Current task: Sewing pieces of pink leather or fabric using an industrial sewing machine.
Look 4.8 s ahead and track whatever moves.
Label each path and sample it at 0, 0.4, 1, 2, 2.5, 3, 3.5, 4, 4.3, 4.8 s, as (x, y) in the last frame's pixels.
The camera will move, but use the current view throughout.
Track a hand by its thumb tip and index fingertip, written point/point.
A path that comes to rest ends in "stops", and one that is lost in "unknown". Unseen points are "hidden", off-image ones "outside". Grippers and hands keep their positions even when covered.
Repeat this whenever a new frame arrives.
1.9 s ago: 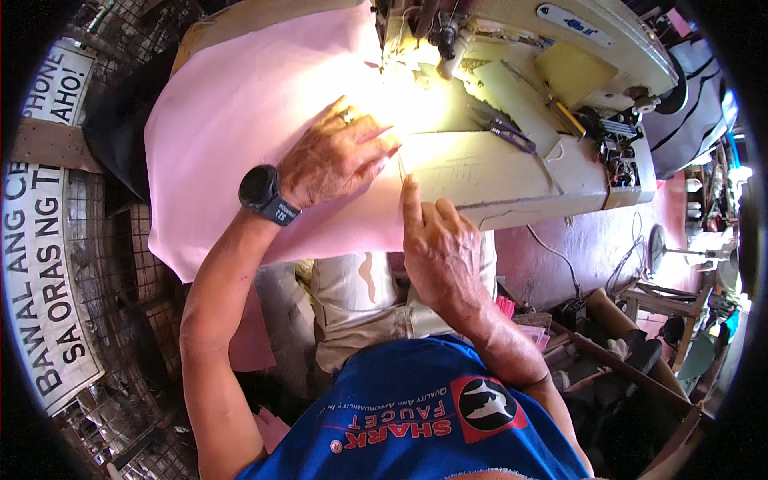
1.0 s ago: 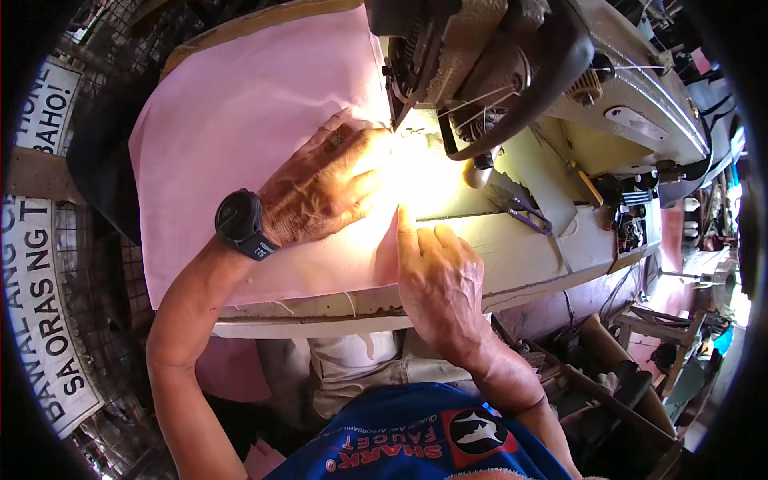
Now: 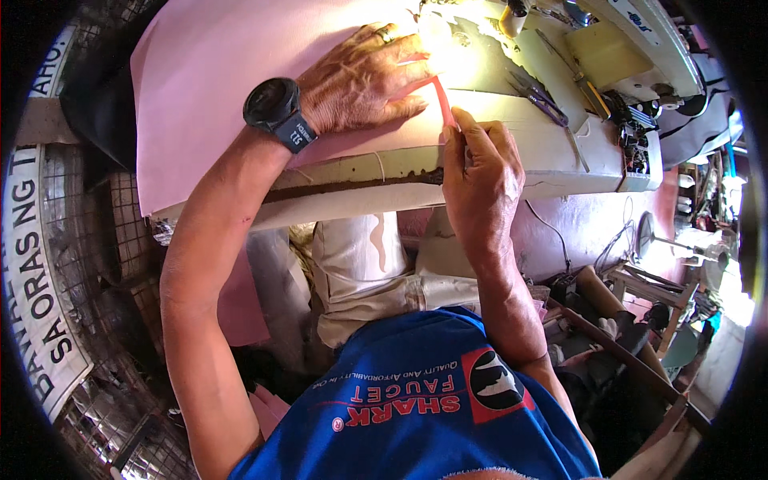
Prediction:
pink leather sheet: (258, 54) (260, 53) (273, 40) (278, 18) (264, 44) (261, 51) (269, 48) (276, 31) (279, 20) (275, 10)
left hand: (421, 104)/(435, 72) (416, 103)/(427, 69) (408, 117)/(423, 87) (403, 87)/(421, 56) (410, 93)/(436, 70) (418, 94)/(440, 80) (404, 106)/(429, 91) (399, 106)/(426, 93) (401, 108)/(422, 97) (390, 100)/(419, 84)
right hand: (449, 133)/(456, 117) (447, 143)/(451, 118) (437, 165)/(446, 132) (423, 131)/(425, 96) (456, 123)/(457, 97) (467, 129)/(455, 97) (459, 143)/(449, 107) (458, 135)/(454, 103) (445, 143)/(447, 114) (444, 133)/(438, 103)

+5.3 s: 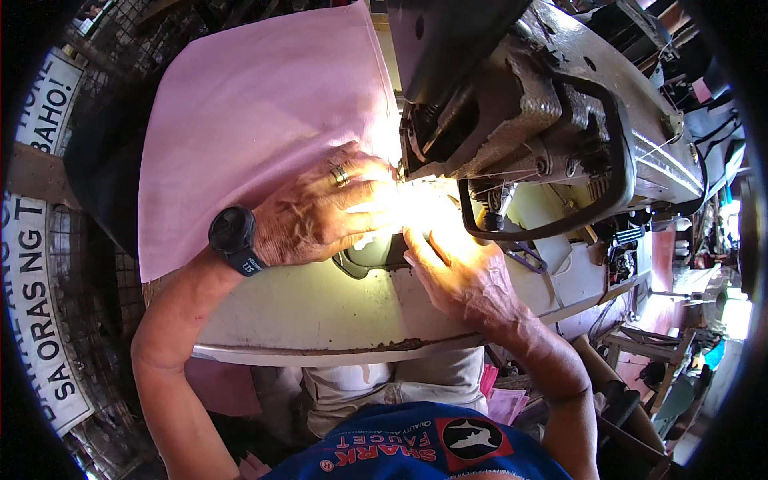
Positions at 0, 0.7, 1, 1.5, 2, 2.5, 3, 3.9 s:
pink leather sheet: (264, 120) (261, 114) (251, 120) (209, 173) (192, 288) stops
pink leather sheet: (223, 386) (223, 386) (223, 386) (223, 386) (223, 386) (223, 386) (223, 386) (207, 369)
left hand: (361, 237)/(393, 217) (357, 213)/(382, 194) (341, 206)/(367, 175) (168, 199)/(154, 170) (149, 335)/(146, 329) (239, 408)/(244, 405) (252, 403)/(250, 402) (252, 394)/(255, 393)
right hand: (420, 268)/(413, 242) (415, 247)/(412, 219) (431, 282)/(430, 254) (452, 273)/(451, 254) (479, 241)/(475, 221) (494, 228)/(490, 208) (489, 227)/(485, 207) (485, 228)/(482, 210)

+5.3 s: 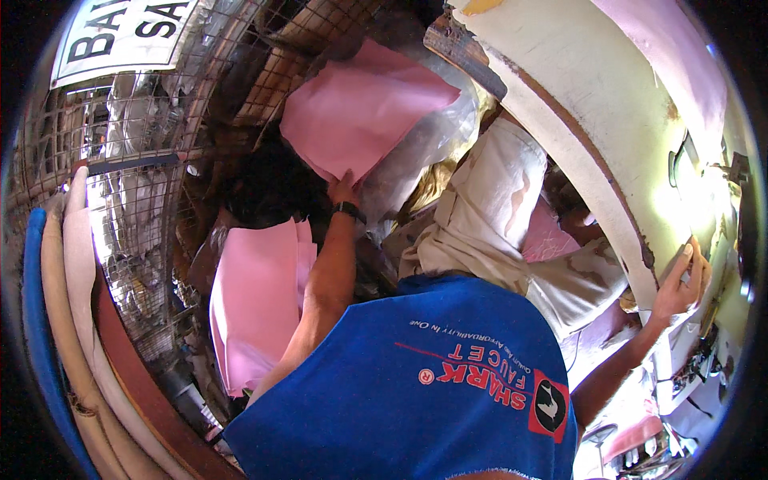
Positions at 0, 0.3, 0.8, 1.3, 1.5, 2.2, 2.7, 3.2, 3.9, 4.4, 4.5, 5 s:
pink leather sheet: (362, 108) (362, 109) (364, 103) (372, 101) (361, 107) (349, 122) (346, 115) (458, 125) (559, 223) (564, 146) (572, 139) (593, 141)
left hand: (351, 168)/(343, 163) (354, 160)/(346, 156) (376, 150)/(366, 141) (374, 155)/(365, 150) (351, 171)/(341, 168) (365, 179)/(364, 178) (363, 151)/(364, 151) (445, 206)/(462, 188) (472, 211)/(486, 183) outside (595, 0)/outside (622, 136)/(639, 103)
right hand: (691, 249)/(695, 240) (692, 249)/(695, 239) (691, 249)/(697, 238) (692, 254)/(698, 243) (692, 248)/(697, 237) (695, 249)/(700, 239) (697, 251)/(701, 240) (550, 238)/(547, 199) (617, 305)/(628, 286) (693, 277)/(701, 276) (695, 244)/(695, 250) (686, 256)/(689, 254)

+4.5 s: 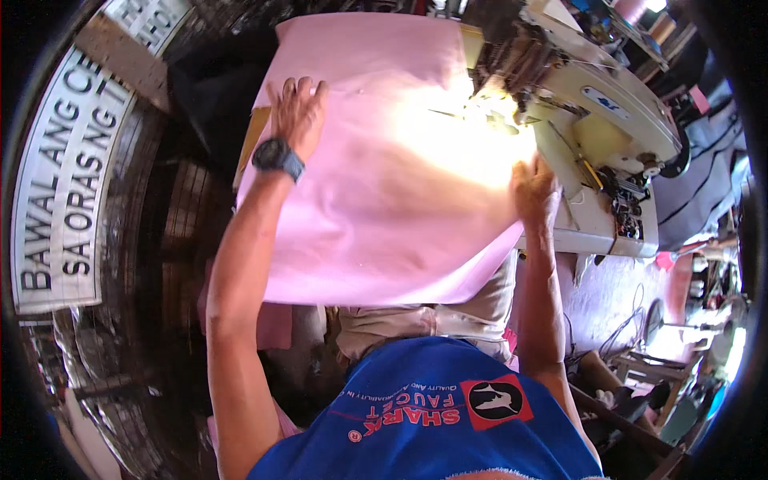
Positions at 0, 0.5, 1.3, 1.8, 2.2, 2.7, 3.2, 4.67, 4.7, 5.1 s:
pink leather sheet: (384, 198) (398, 182) (395, 185) (395, 191) (393, 188) (397, 196) (391, 188) (386, 161) stops
left hand: (317, 97)/(325, 84) (394, 169)/(390, 134) (462, 151)/(482, 142) (452, 154)/(463, 141) (447, 153)/(456, 141) (456, 165)/(467, 144) (452, 160)/(464, 143) (452, 146)/(464, 129) stops
right hand: (522, 161)/(530, 164) (521, 177)/(525, 172) (477, 176)/(483, 165) (473, 192)/(475, 165) (472, 196)/(474, 165) (470, 195)/(472, 165) (463, 189)/(470, 161) (464, 169)/(466, 154) (464, 173)/(466, 159) (467, 170)/(467, 163)

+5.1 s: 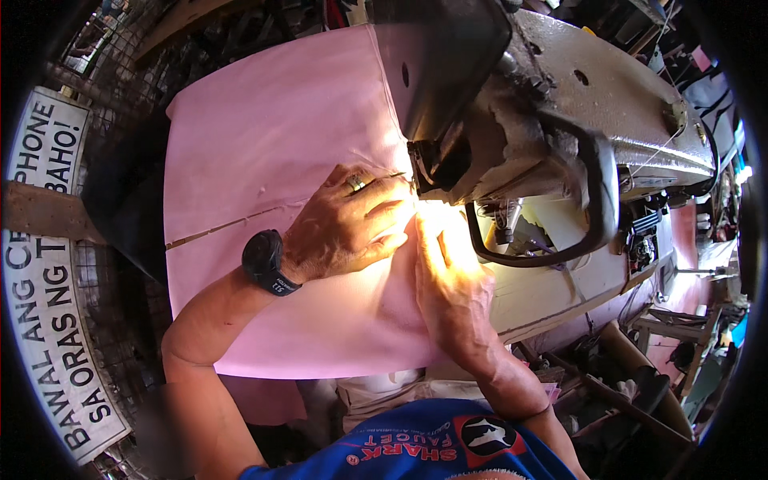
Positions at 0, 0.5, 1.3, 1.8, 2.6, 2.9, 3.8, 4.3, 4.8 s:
pink leather sheet: (282, 120) (282, 120) (282, 120) (282, 120) (241, 121) (256, 109) (246, 113) (103, 262) (222, 308)
pink leather sheet: (312, 300) (289, 268) (297, 280) (309, 294) (295, 280) stops
purple-handled thread snips: (541, 256) (541, 256) (541, 256) (541, 256) (525, 237) hidden hidden hidden (547, 252)
left hand: (395, 238)/(403, 210) (403, 265)/(413, 242) (395, 265)/(408, 244) (393, 242)/(405, 215) (365, 118)/(366, 85) (381, 118)/(377, 83) (367, 98)/(368, 85) (60, 254)/(53, 205) (137, 212)/(133, 198)
right hand: (425, 267)/(423, 257) (433, 300)/(434, 266) (429, 300)/(427, 263) (429, 275)/(423, 236) (539, 250)/(540, 226) (533, 197)/(533, 173) (537, 242)/(543, 215) (281, 323)/(188, 190) (352, 470)/outside

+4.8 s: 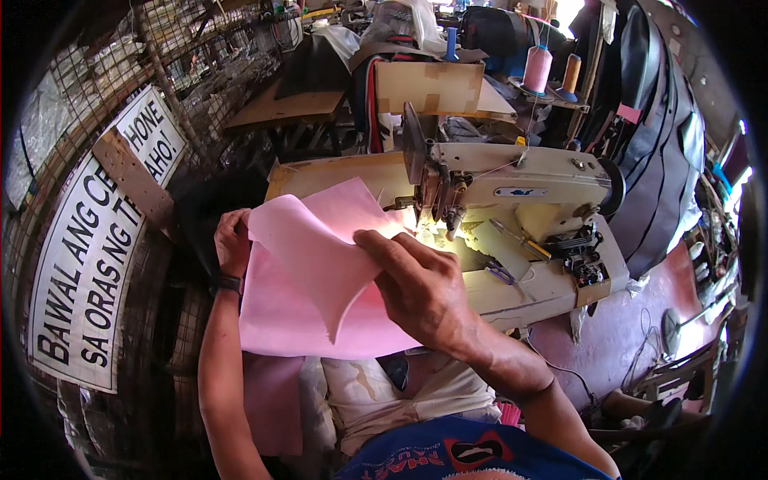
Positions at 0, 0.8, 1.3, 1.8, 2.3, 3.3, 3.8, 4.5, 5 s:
pink leather sheet: (318, 246) (210, 442) outside stops
pink leather sheet: (324, 318) (324, 318) (324, 318) (324, 318) (352, 282) (356, 285) (349, 274) (347, 262) (350, 253)
left hand: (249, 215)/(247, 207) outside unknown
right hand: (377, 269)/(362, 236) (283, 445)/(260, 441) (355, 453)/(325, 453) (415, 345)/(405, 321) (424, 312)/(432, 294) (427, 340)/(430, 304) (427, 344)/(427, 309) (427, 327)/(426, 294) (422, 304)/(421, 281)

